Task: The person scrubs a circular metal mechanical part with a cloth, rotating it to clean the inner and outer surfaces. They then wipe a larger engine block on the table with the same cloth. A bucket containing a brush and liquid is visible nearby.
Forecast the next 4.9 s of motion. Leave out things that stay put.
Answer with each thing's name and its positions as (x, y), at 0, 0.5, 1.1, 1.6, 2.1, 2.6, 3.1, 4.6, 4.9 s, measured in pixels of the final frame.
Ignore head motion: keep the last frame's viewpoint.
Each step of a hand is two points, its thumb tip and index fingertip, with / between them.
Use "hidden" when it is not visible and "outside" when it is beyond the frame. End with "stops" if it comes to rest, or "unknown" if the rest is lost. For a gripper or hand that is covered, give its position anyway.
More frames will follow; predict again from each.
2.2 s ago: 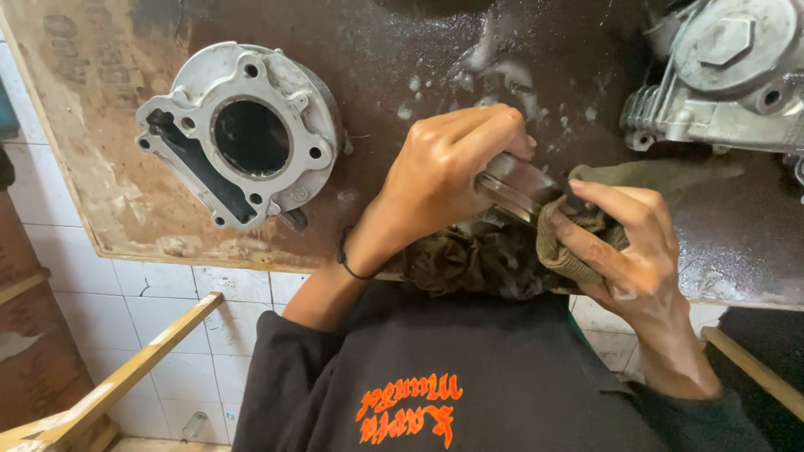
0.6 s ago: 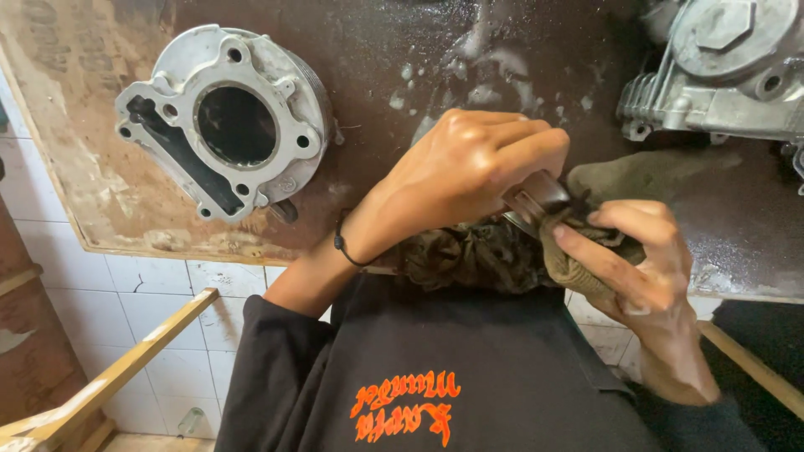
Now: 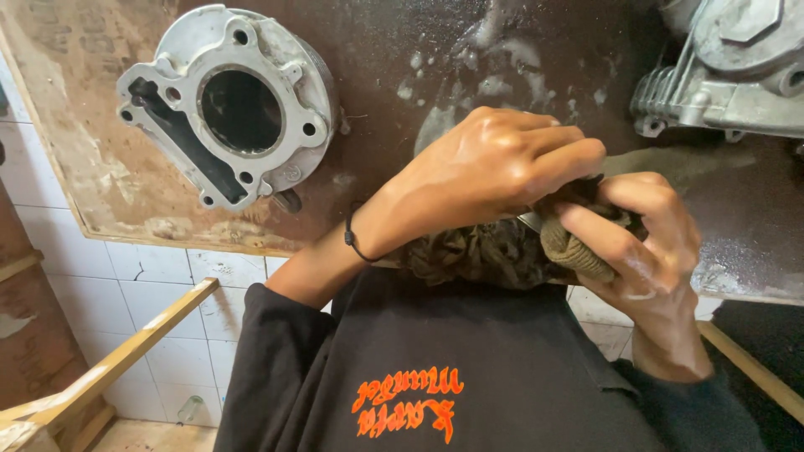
round metal flywheel rotor: (534, 211) (534, 216) (540, 195) (521, 174) (515, 163) (512, 151) (519, 154) (510, 143) (507, 146)
olive-green cloth: (590, 232) (597, 235) (604, 222) (599, 211) (604, 198) (594, 203) (587, 204) (579, 196) (570, 195)
left hand: (558, 184)/(588, 150) (565, 188)/(573, 168) (548, 168)/(551, 152) (537, 161)/(531, 129) (540, 143)/(519, 118) (536, 139)/(506, 112) (540, 145)/(523, 121) (532, 142)/(537, 116) (532, 148)/(536, 119)
right hand: (540, 229)/(568, 209) (542, 237)/(566, 215) (561, 232)/(578, 218) (546, 230)/(565, 197) (561, 203)/(581, 167) (523, 227)/(542, 193) (520, 220)/(542, 181) (519, 206)/(527, 169) (524, 205)/(531, 168)

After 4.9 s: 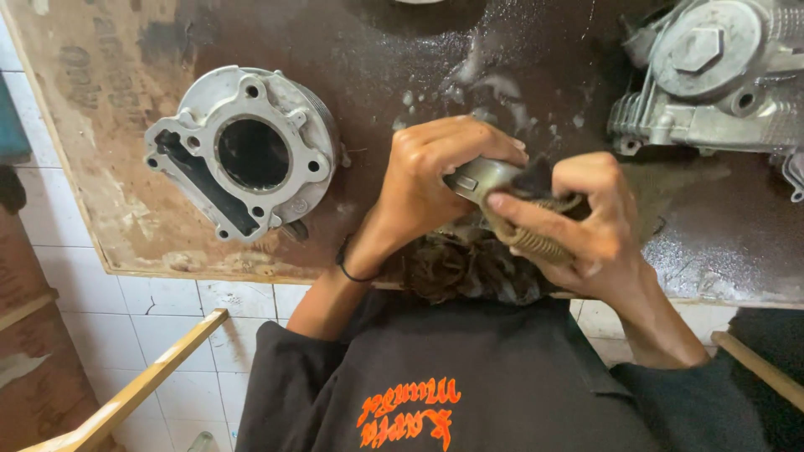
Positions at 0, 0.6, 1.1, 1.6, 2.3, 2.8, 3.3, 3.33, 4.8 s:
round metal flywheel rotor: (484, 180) (490, 187) (472, 189) (474, 158) (517, 159) (501, 178) (493, 183) (487, 184) (532, 146)
olive-green cloth: (546, 220) (560, 233) (559, 224) (559, 213) (544, 210) (574, 193) (568, 186) (553, 191) (534, 206)
left hand: (507, 180)/(507, 155) (501, 184)/(505, 156) (483, 182)/(490, 161) (472, 159)/(456, 132) (506, 163)/(478, 159) (502, 173)/(471, 168) (479, 178)/(480, 152) (481, 177)/(477, 152) (507, 148)/(515, 119)
right hand: (507, 230)/(508, 198) (505, 240)/(516, 225) (488, 242)/(497, 225) (489, 239)/(503, 193) (500, 213)/(514, 166) (535, 194)/(549, 147) (526, 194)/(535, 143) (517, 202)/(527, 150) (500, 192)/(515, 141)

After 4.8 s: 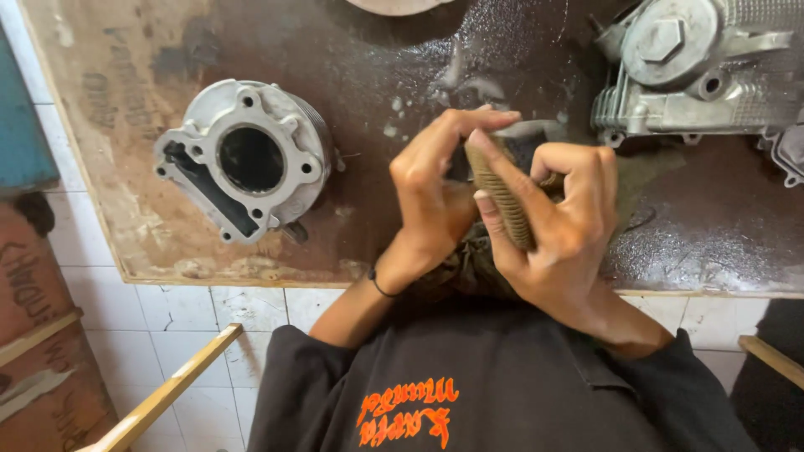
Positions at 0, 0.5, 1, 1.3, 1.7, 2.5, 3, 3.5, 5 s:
round metal flywheel rotor: (513, 144) (476, 150) (482, 147) (482, 141) (490, 127) (479, 123) (479, 144) (476, 147) (469, 153)
olive-green cloth: (518, 201) (509, 203) (533, 188) (526, 188) (548, 183) (528, 169) (562, 205) (591, 185) (522, 160)
left hand: (490, 148)/(493, 119) (452, 158)/(470, 116) (490, 137)/(492, 109) (496, 136)/(500, 108) (485, 109)/(479, 67) (451, 88)/(457, 57) (438, 119)/(423, 116) (428, 137)/(419, 118) (465, 218)/(441, 114)
right hand: (485, 189)/(495, 140) (467, 196)/(475, 146) (512, 182)/(520, 139) (497, 189)/(509, 141) (518, 175)/(544, 130) (478, 201)/(506, 160) (443, 246)/(459, 193) (472, 200)/(458, 172) (517, 162)/(529, 140)

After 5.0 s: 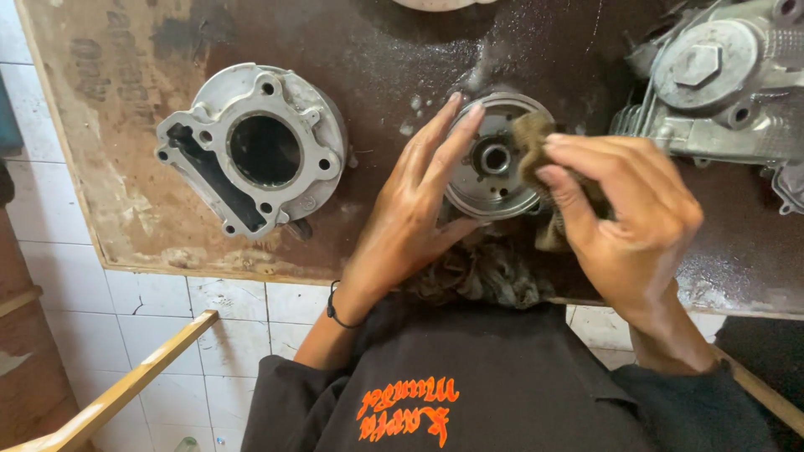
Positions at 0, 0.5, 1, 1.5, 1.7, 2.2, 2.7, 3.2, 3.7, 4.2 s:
olive-green cloth: (550, 169) (514, 145) (508, 141) (516, 139) (514, 140) (524, 134) (512, 139) (532, 146) (516, 132) (601, 198)
left hand: (481, 222)/(476, 116) (482, 225)/(484, 111) (492, 223)/(488, 108) (493, 224)/(489, 107) (493, 222)/(490, 105) (496, 221)/(487, 105) (507, 215)/(512, 90) (514, 213)/(503, 87) (511, 215)/(497, 90) (504, 219)/(473, 95)
right hand: (544, 171)/(559, 150) (490, 196)/(500, 163) (499, 185)/(502, 164) (506, 189)/(506, 165) (507, 189)/(504, 165) (511, 186)/(519, 164) (503, 190)/(508, 175) (522, 206)/(516, 175) (497, 188)/(494, 164) (486, 202)/(470, 183)

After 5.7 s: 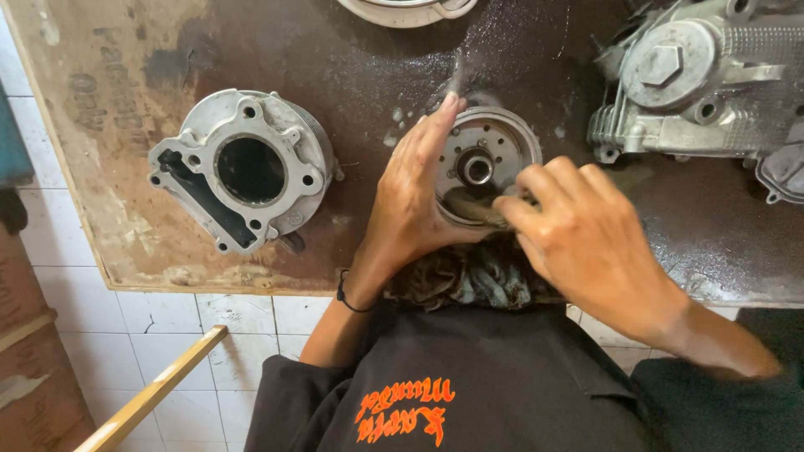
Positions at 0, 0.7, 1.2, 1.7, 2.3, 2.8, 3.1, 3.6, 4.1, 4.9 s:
olive-green cloth: (492, 208) (484, 209) (589, 207) (507, 151) (510, 177) (509, 207) (546, 163) (536, 227) (519, 229) (588, 205)
left hand: (495, 219)/(446, 107) (489, 210)/(441, 110) (488, 211)/(448, 109) (495, 217)/(448, 109) (497, 218)/(446, 112) (493, 230)/(453, 115) (494, 230)/(447, 115) (474, 233)/(448, 161) (458, 226)/(462, 219) (506, 225)/(479, 213)
right hand: (517, 230)/(508, 204) (495, 240)/(490, 203) (457, 193)/(458, 167) (496, 169)/(505, 146) (519, 207)/(511, 177) (504, 240)/(494, 211) (546, 174)/(546, 149) (537, 254)/(530, 229) (523, 262)/(523, 233) (593, 192)/(614, 177)

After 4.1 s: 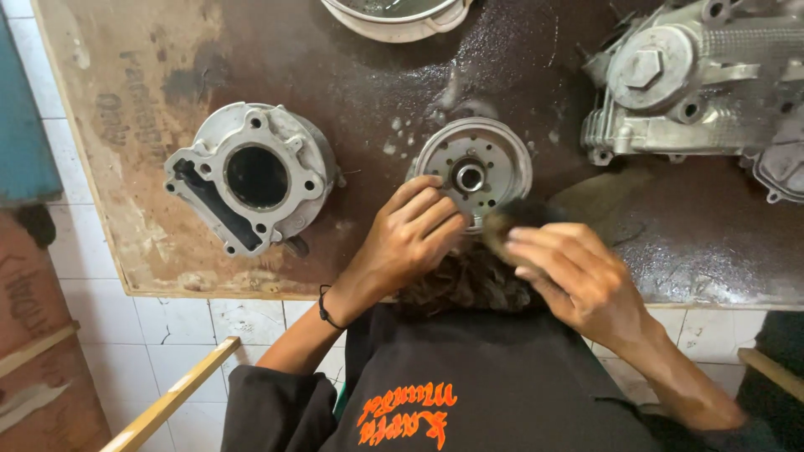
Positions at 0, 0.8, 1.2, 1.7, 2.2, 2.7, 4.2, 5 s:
round metal flywheel rotor: (474, 173) (483, 168) (481, 163) (452, 161) (466, 201) (458, 201) (507, 246) (478, 164)
olive-green cloth: (518, 229) (581, 201) (528, 180) (554, 202) (514, 209) (506, 207) (591, 267) (599, 202)
left hand: (459, 227)/(462, 219) (502, 221)/(475, 210) (455, 133)/(456, 171) (387, 151)/(428, 175) (388, 131)/(421, 188) (388, 142)/(416, 193) (419, 126)/(457, 193) (415, 151)/(480, 94)
right hand: (523, 261)/(522, 233) (585, 189)/(604, 174) (523, 176)/(527, 134) (455, 204)/(443, 144) (522, 164)/(523, 189) (515, 170)/(514, 201) (630, 224)/(583, 245) (661, 164)/(645, 195)

